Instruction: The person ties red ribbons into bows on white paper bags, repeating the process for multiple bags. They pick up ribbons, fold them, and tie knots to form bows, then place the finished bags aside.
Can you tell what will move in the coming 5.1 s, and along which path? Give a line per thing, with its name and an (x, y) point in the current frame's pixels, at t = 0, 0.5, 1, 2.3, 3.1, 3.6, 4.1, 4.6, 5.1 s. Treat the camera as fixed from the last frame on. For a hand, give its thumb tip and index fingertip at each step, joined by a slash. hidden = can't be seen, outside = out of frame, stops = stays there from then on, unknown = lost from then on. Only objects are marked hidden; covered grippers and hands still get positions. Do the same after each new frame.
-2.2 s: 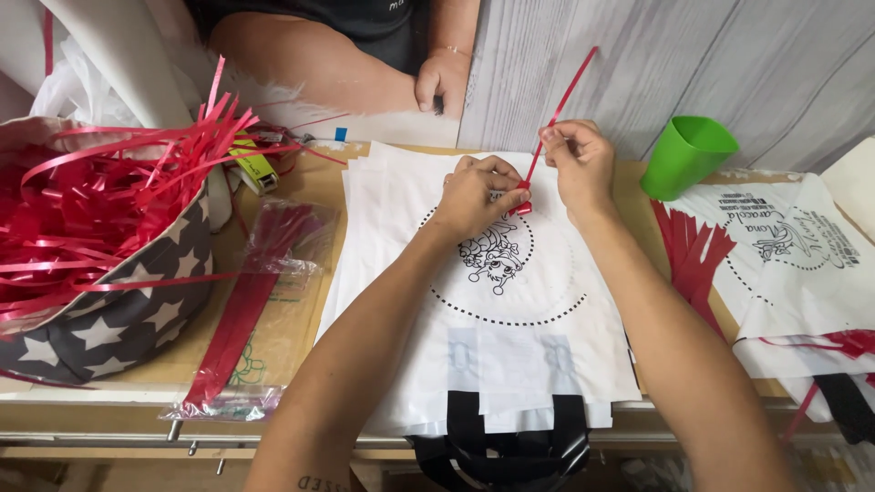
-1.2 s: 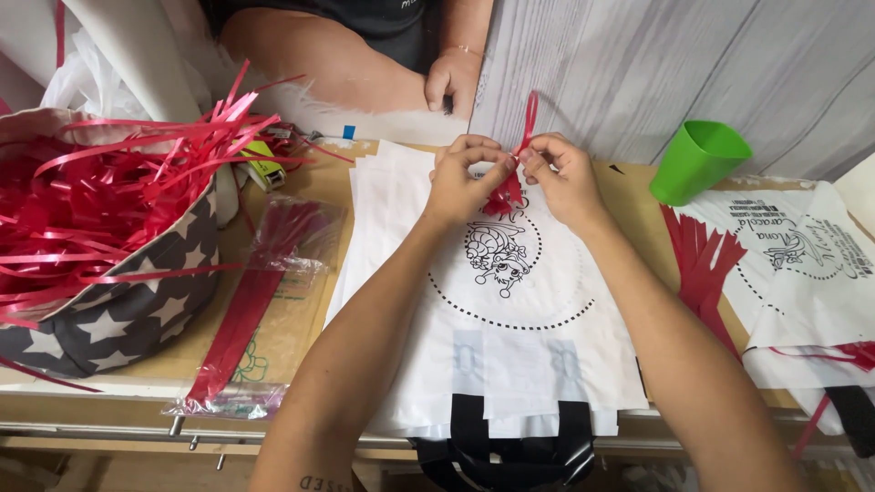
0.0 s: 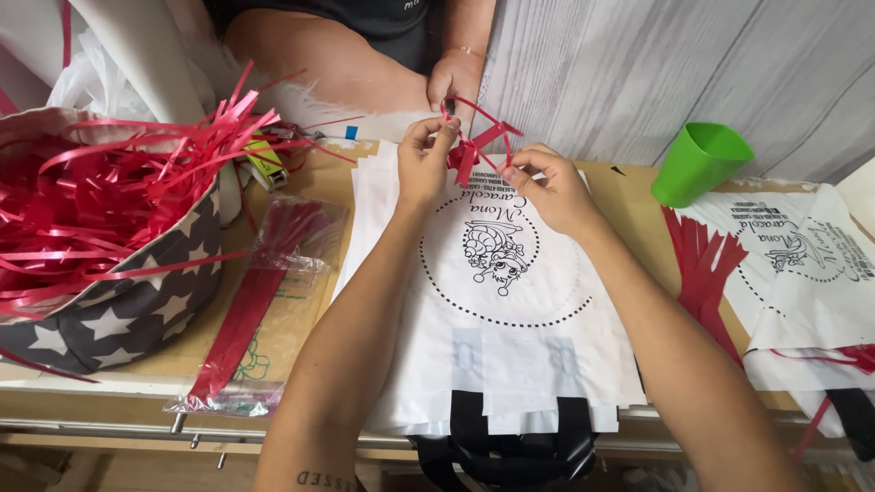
red ribbon bow: (468, 153) (461, 150) (462, 149) (507, 180) (510, 178) (512, 185) (509, 181) (504, 185) (495, 189)
left hand: (456, 122)/(457, 124) (429, 116)/(431, 117) (427, 115)/(429, 115) (506, 163)/(505, 158) (513, 169)/(510, 157) (517, 171)/(516, 161) (512, 165)/(510, 157) (504, 169)/(501, 167) (498, 170)/(495, 168)
right hand: (505, 169)/(504, 171) (498, 184)/(501, 183) (501, 185)/(505, 186) (507, 171)/(508, 163) (519, 151)/(520, 156) (518, 153)/(557, 131) (524, 148)/(599, 108) (529, 148)/(548, 130) (496, 182)/(497, 167)

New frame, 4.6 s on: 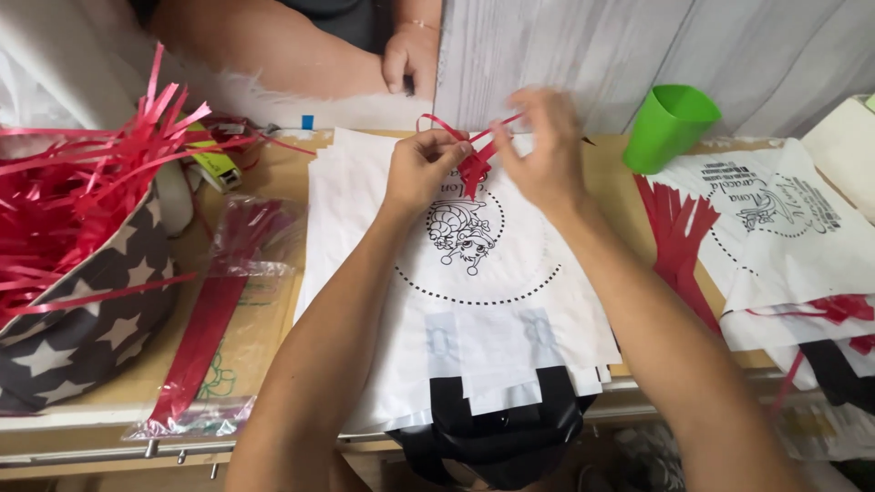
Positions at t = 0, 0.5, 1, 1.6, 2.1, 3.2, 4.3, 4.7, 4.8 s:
red ribbon bow: (473, 165) (464, 170) (469, 174) (477, 175) (492, 165) (474, 168) (474, 158) (471, 148) (470, 140)
left hand: (472, 149)/(468, 146) (466, 150)/(463, 148) (468, 151)/(463, 151) (476, 153)/(477, 151) (483, 141)/(490, 137) (473, 148)/(473, 144) (466, 142)/(467, 141) (457, 135)/(459, 132) (456, 128)/(455, 125)
right hand: (494, 125)/(512, 104) (465, 163)/(464, 147) (467, 160)/(464, 151) (486, 155)/(482, 149) (479, 149)/(475, 139) (470, 166)/(475, 153) (501, 133)/(499, 133) (513, 141)/(502, 133) (512, 147)/(499, 138)

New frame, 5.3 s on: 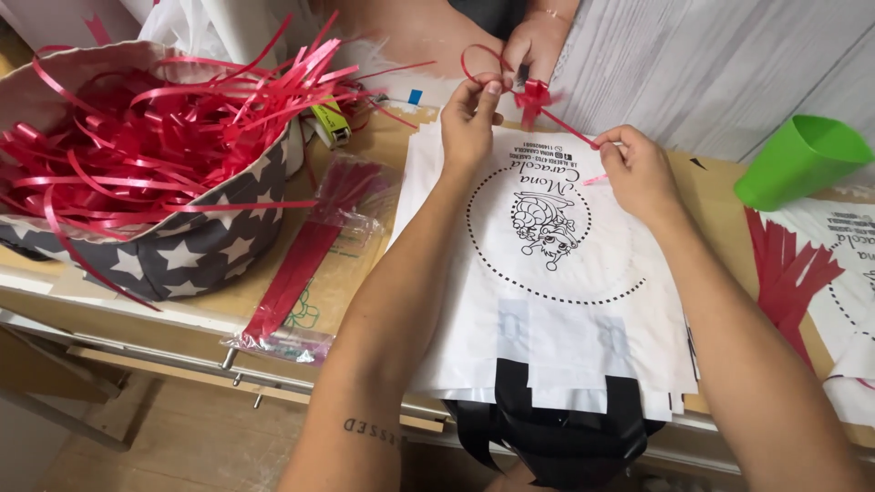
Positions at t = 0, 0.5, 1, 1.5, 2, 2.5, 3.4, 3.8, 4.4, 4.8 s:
red ribbon bow: (532, 100) (503, 132) (520, 123) hidden hidden hidden hidden hidden hidden hidden
left hand: (495, 82)/(498, 79) (495, 98)/(499, 102) (512, 50)/(496, 51) (234, 97)/(215, 87) (292, 72)/(328, 18) (503, 267)/(492, 244) (784, 307)/(742, 282) (758, 299)/(734, 270) (773, 316)/(744, 282) (830, 352)/(798, 314)
right hand: (608, 146)/(596, 152) (588, 151)/(580, 148) (550, 167)/(566, 157) (554, 170)/(567, 166) (553, 171)/(566, 169) (551, 172)/(563, 167) (552, 179)/(566, 177) (552, 181)/(562, 173) stops

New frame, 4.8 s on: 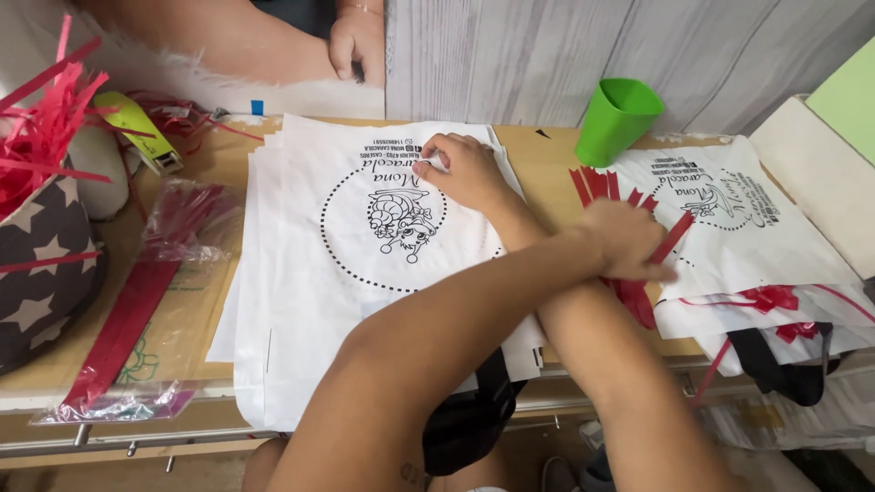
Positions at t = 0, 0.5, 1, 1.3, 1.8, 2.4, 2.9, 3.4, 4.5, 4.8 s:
flat red ribbon strip: (670, 241) (676, 238) (671, 232) (667, 232) (656, 227) (432, 88) (404, 129) (387, 162) (413, 205) (400, 193)
left hand: (667, 275)/(644, 248) (655, 264)/(640, 253) (644, 263)/(632, 251) (646, 264)/(634, 248) (650, 249)/(639, 243) (443, 98)/(447, 101) (428, 147)/(434, 151) (391, 100)/(400, 104) (411, 124)/(419, 126) (403, 117)/(407, 119)
right hand: (417, 168)/(424, 159) (416, 169)/(423, 159) (415, 168)/(422, 159) (415, 169)/(422, 159) (416, 168)/(424, 159) (428, 154)/(430, 161) (440, 124)/(434, 127) (417, 160)/(417, 162) (432, 132)/(435, 126) (422, 140)/(422, 131)

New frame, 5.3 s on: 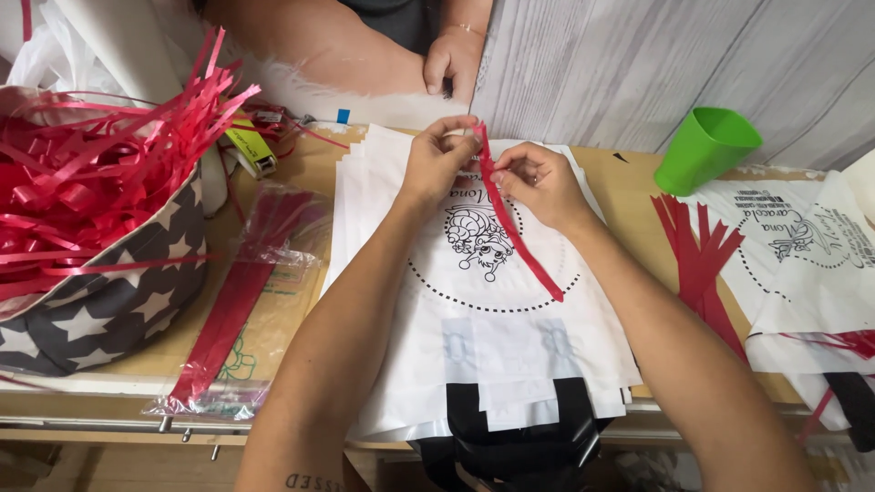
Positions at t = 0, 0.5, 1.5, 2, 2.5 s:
left hand: (480, 138)/(476, 127) (485, 138)/(485, 124) (498, 153)/(487, 116) (501, 147)/(489, 117) (477, 124)/(484, 124)
right hand: (494, 175)/(494, 164) (491, 176)/(491, 164) (499, 157)/(496, 155) (491, 168)/(496, 160) (488, 171)/(491, 164)

